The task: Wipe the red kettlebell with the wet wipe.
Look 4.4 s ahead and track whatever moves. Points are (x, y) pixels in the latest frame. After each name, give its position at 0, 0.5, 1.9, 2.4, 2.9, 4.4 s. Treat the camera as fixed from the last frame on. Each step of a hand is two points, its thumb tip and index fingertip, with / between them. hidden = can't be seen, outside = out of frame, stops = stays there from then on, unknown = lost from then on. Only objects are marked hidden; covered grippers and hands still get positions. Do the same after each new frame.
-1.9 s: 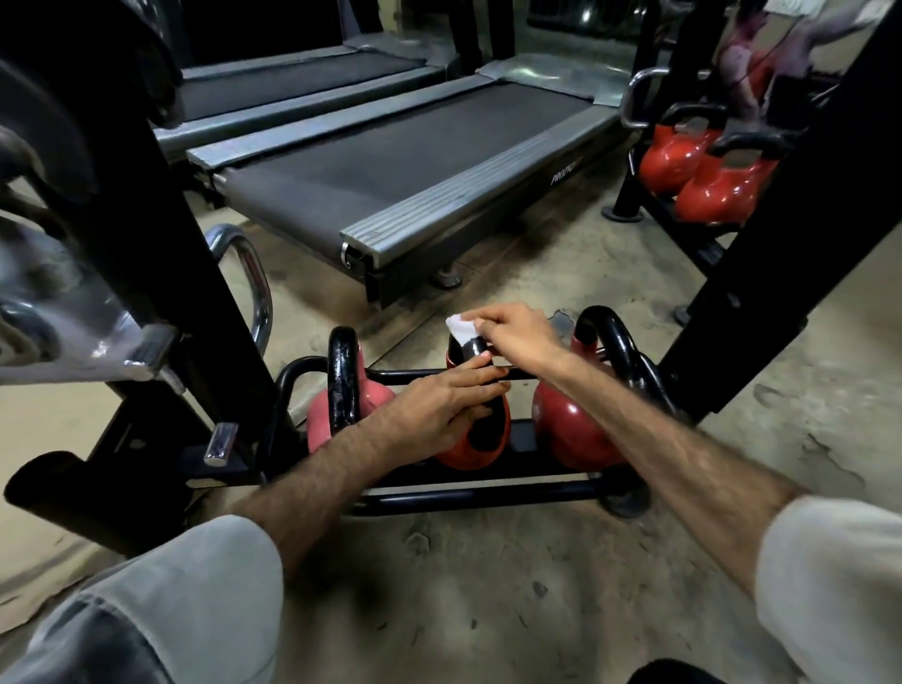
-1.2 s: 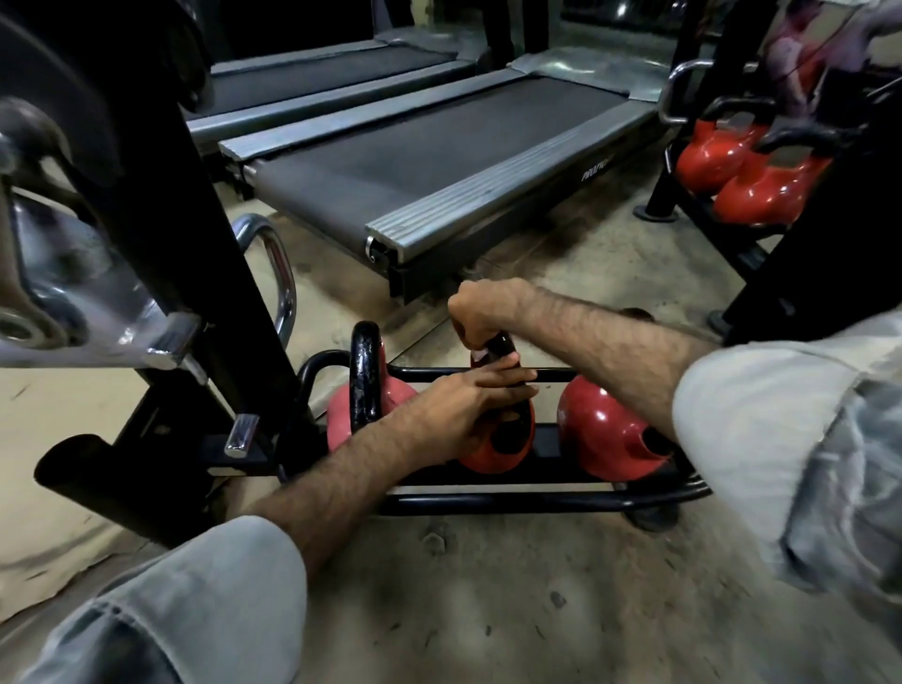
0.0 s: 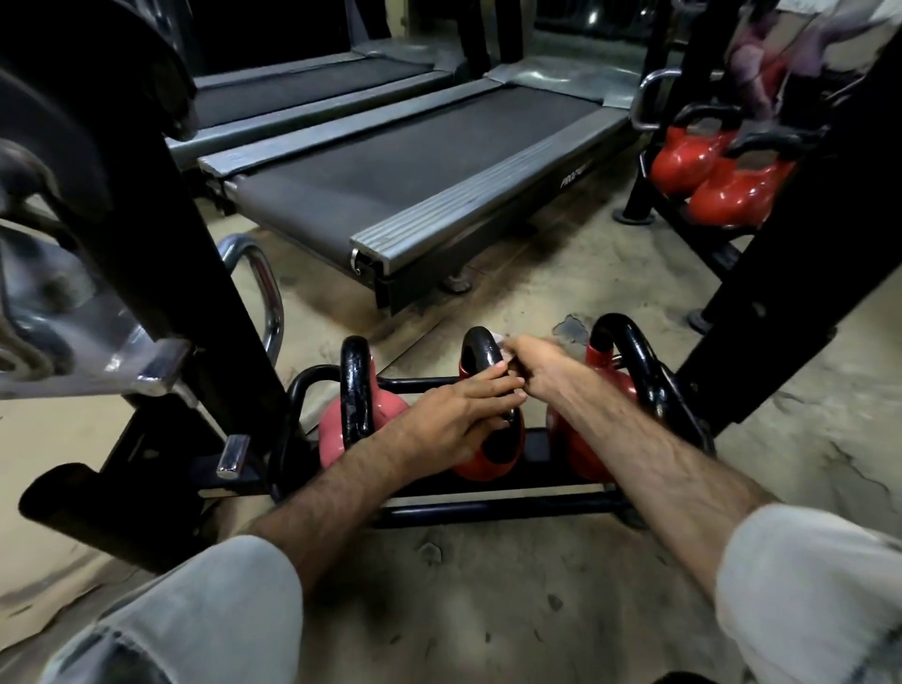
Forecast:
white wet wipe: (500, 343) (471, 368) hidden (537, 312) (719, 349) (678, 398)

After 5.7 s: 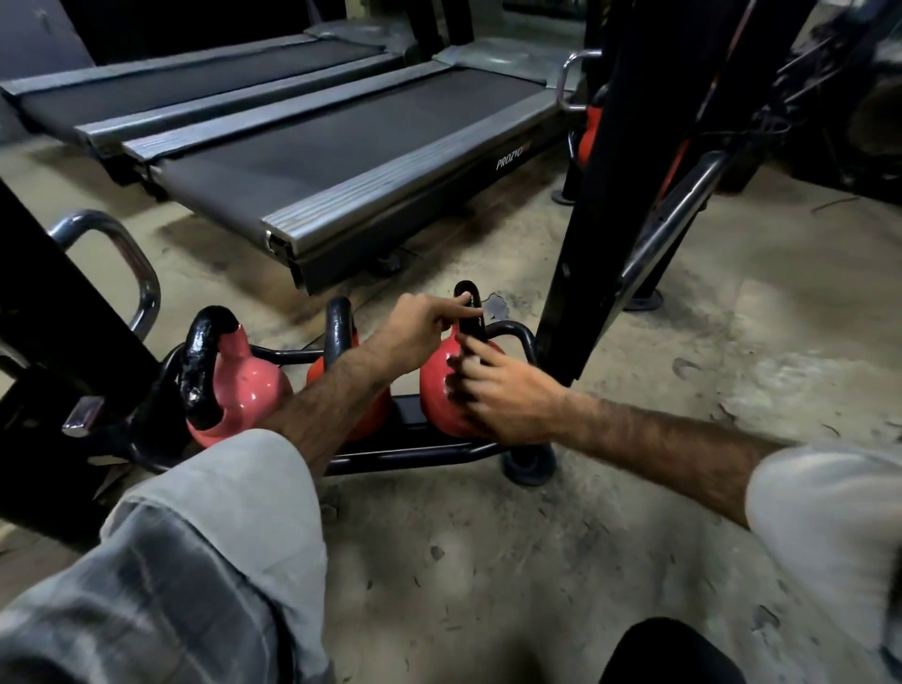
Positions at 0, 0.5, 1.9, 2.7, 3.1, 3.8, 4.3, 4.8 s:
white wet wipe: hidden (453, 395) (473, 287) (457, 305) (451, 314) (452, 306) stops
left hand: (438, 325)/(473, 306) (438, 324)/(475, 305) (462, 383)/(464, 334) (467, 366)/(470, 316) (471, 366)/(469, 321) (470, 358)/(469, 315) (471, 366)/(466, 302) (472, 366)/(467, 306)
right hand: (471, 410)/(470, 395) (482, 410)/(456, 395) (474, 307)/(459, 286) (467, 306)/(457, 296) (459, 299)/(447, 307) (446, 294)/(450, 308) (478, 293)/(471, 298) (476, 299)/(460, 304)

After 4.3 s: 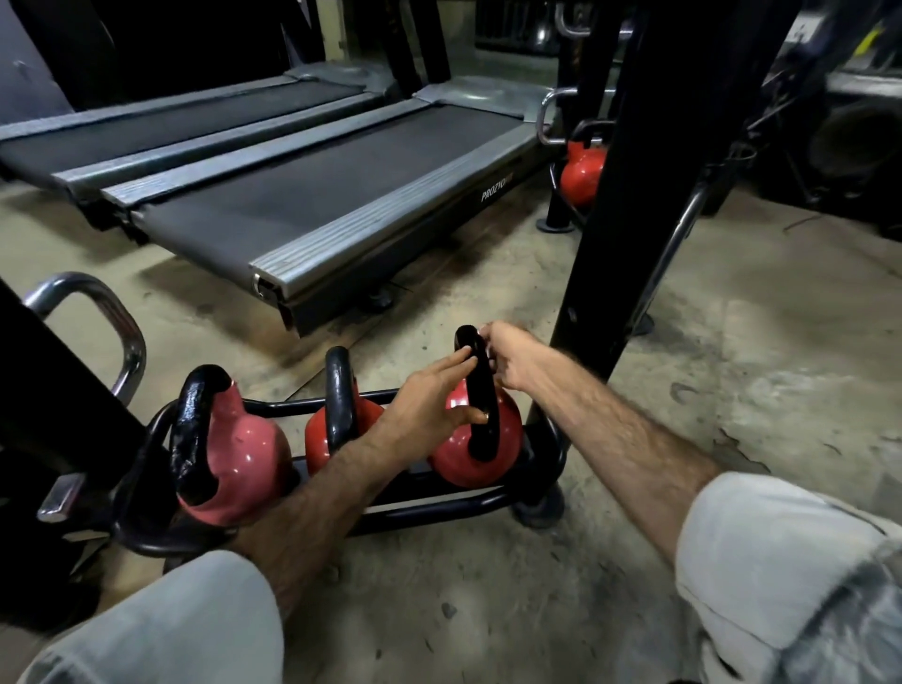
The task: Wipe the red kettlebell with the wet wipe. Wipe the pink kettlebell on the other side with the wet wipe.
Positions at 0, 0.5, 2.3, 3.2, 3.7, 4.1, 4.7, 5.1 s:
white wet wipe: (456, 351) (455, 349) (444, 341) (490, 351) (488, 349) (489, 351) (477, 360) (502, 402)
left hand: (483, 419)/(473, 351) (484, 418)/(475, 355) (486, 414)/(478, 352) (484, 420)/(474, 357) (483, 419)/(476, 356) (485, 417)/(476, 352) (457, 405)/(473, 377) (441, 402)/(463, 378)
right hand: (482, 338)/(476, 345) (480, 344)/(463, 349) (455, 335)/(465, 340) (485, 345)/(480, 340) (488, 346)/(476, 348) (490, 342)/(474, 345) (490, 372)/(481, 371) (512, 392)/(503, 396)

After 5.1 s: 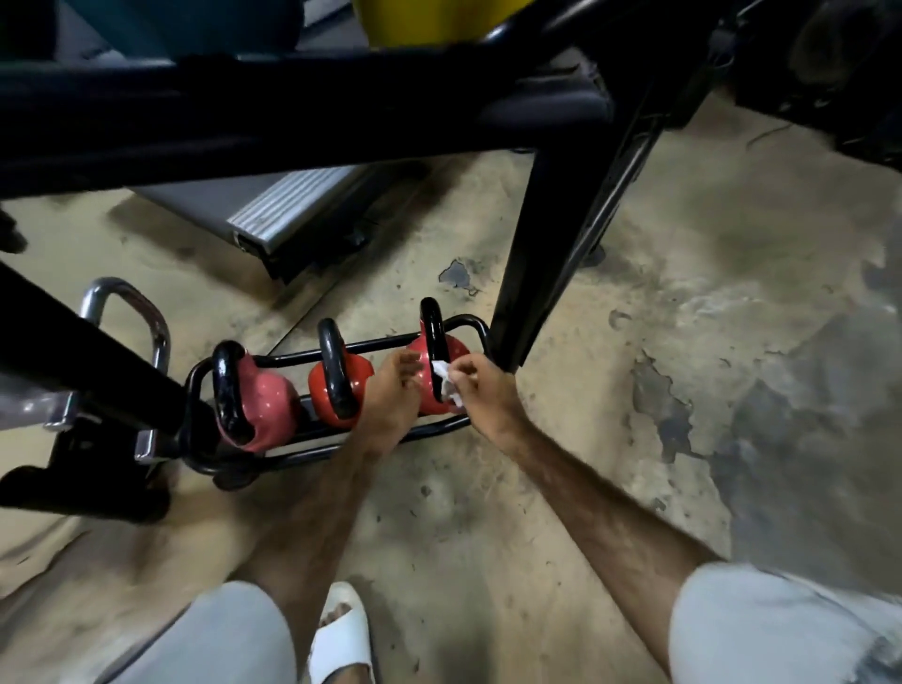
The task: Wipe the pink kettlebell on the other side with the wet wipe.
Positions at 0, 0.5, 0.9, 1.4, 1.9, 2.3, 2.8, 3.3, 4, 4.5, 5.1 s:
white wet wipe: (447, 381) (547, 366) hidden hidden hidden hidden outside outside outside outside outside
left hand: (405, 381)/(420, 364) (342, 451)/(376, 372) unknown
right hand: (453, 374)/(447, 376) (538, 384)/(546, 328) unknown

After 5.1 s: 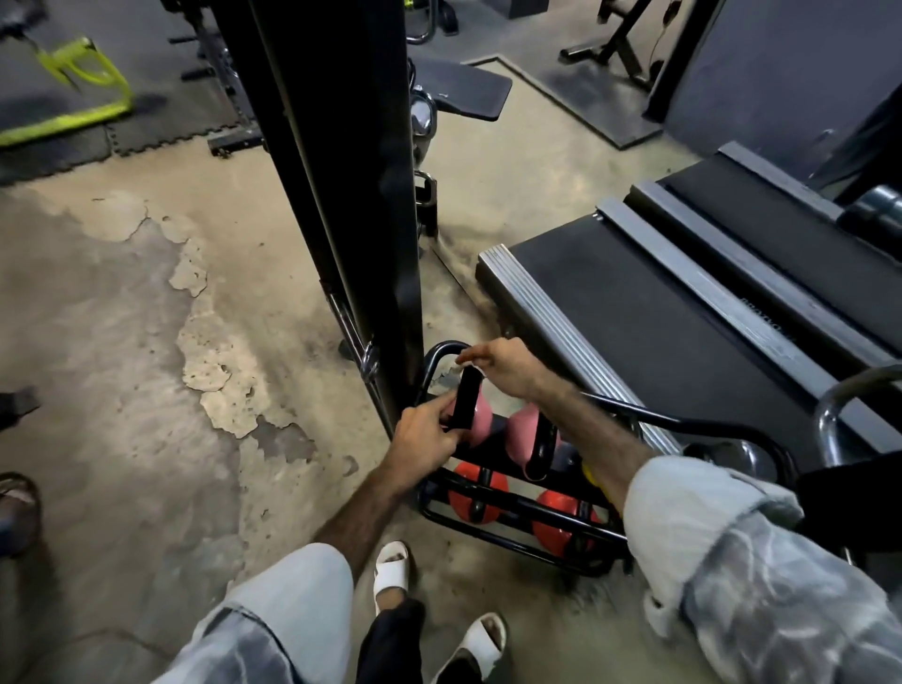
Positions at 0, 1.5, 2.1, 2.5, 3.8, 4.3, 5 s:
white wet wipe: (467, 365) (468, 369) (455, 370) (485, 385) (468, 367) (466, 370) (461, 419)
left hand: (467, 433)/(466, 380) (462, 430)/(464, 404) (477, 421)/(472, 395) (469, 425)/(472, 393) (465, 431)/(468, 389) (459, 428)/(466, 398) (482, 364)/(476, 361)
right hand: (479, 359)/(462, 363) (469, 394)/(452, 374) (480, 354)/(464, 372) (488, 375)/(482, 377) (473, 360)/(473, 360) (470, 371)/(472, 364) (460, 429)/(463, 416)

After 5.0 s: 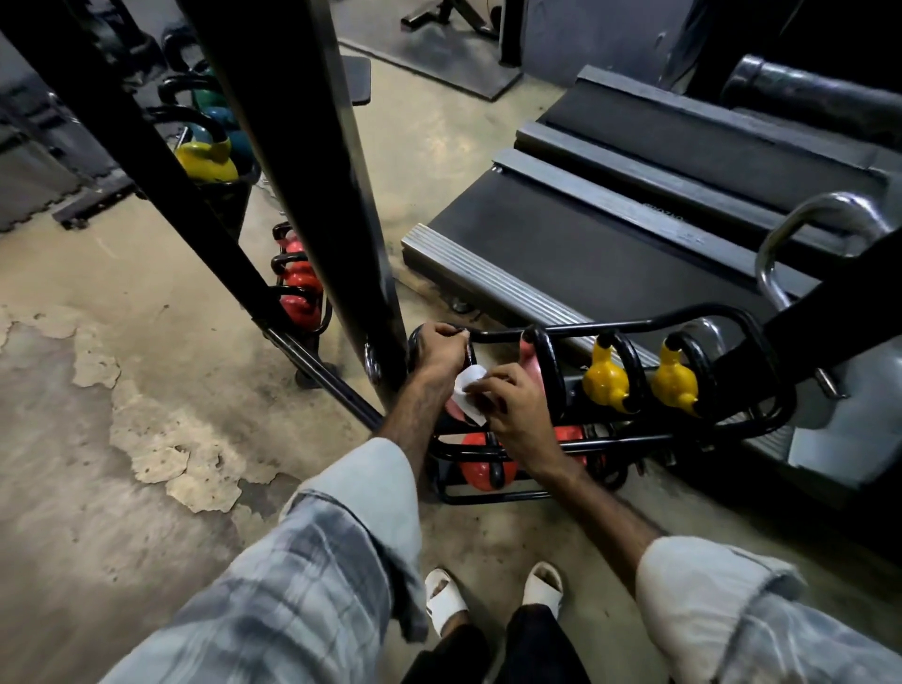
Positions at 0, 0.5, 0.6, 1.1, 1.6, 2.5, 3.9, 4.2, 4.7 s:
white wet wipe: (469, 392) (468, 397) (469, 392) (464, 396) (463, 396) (472, 403) (474, 407) (474, 418) (474, 437)
left hand: (468, 332)/(460, 332) (473, 335)/(470, 328) (471, 340)/(477, 330) (467, 358)/(474, 342) (476, 369)/(475, 340) (482, 378)/(475, 346) stops
right hand: (472, 401)/(470, 388) (467, 411)/(470, 399) (468, 404)/(469, 389) (465, 401)/(467, 394) (481, 384)/(471, 389) (482, 397)/(473, 403) (488, 420)/(486, 417) (467, 425)/(473, 427) (503, 438)/(476, 434)

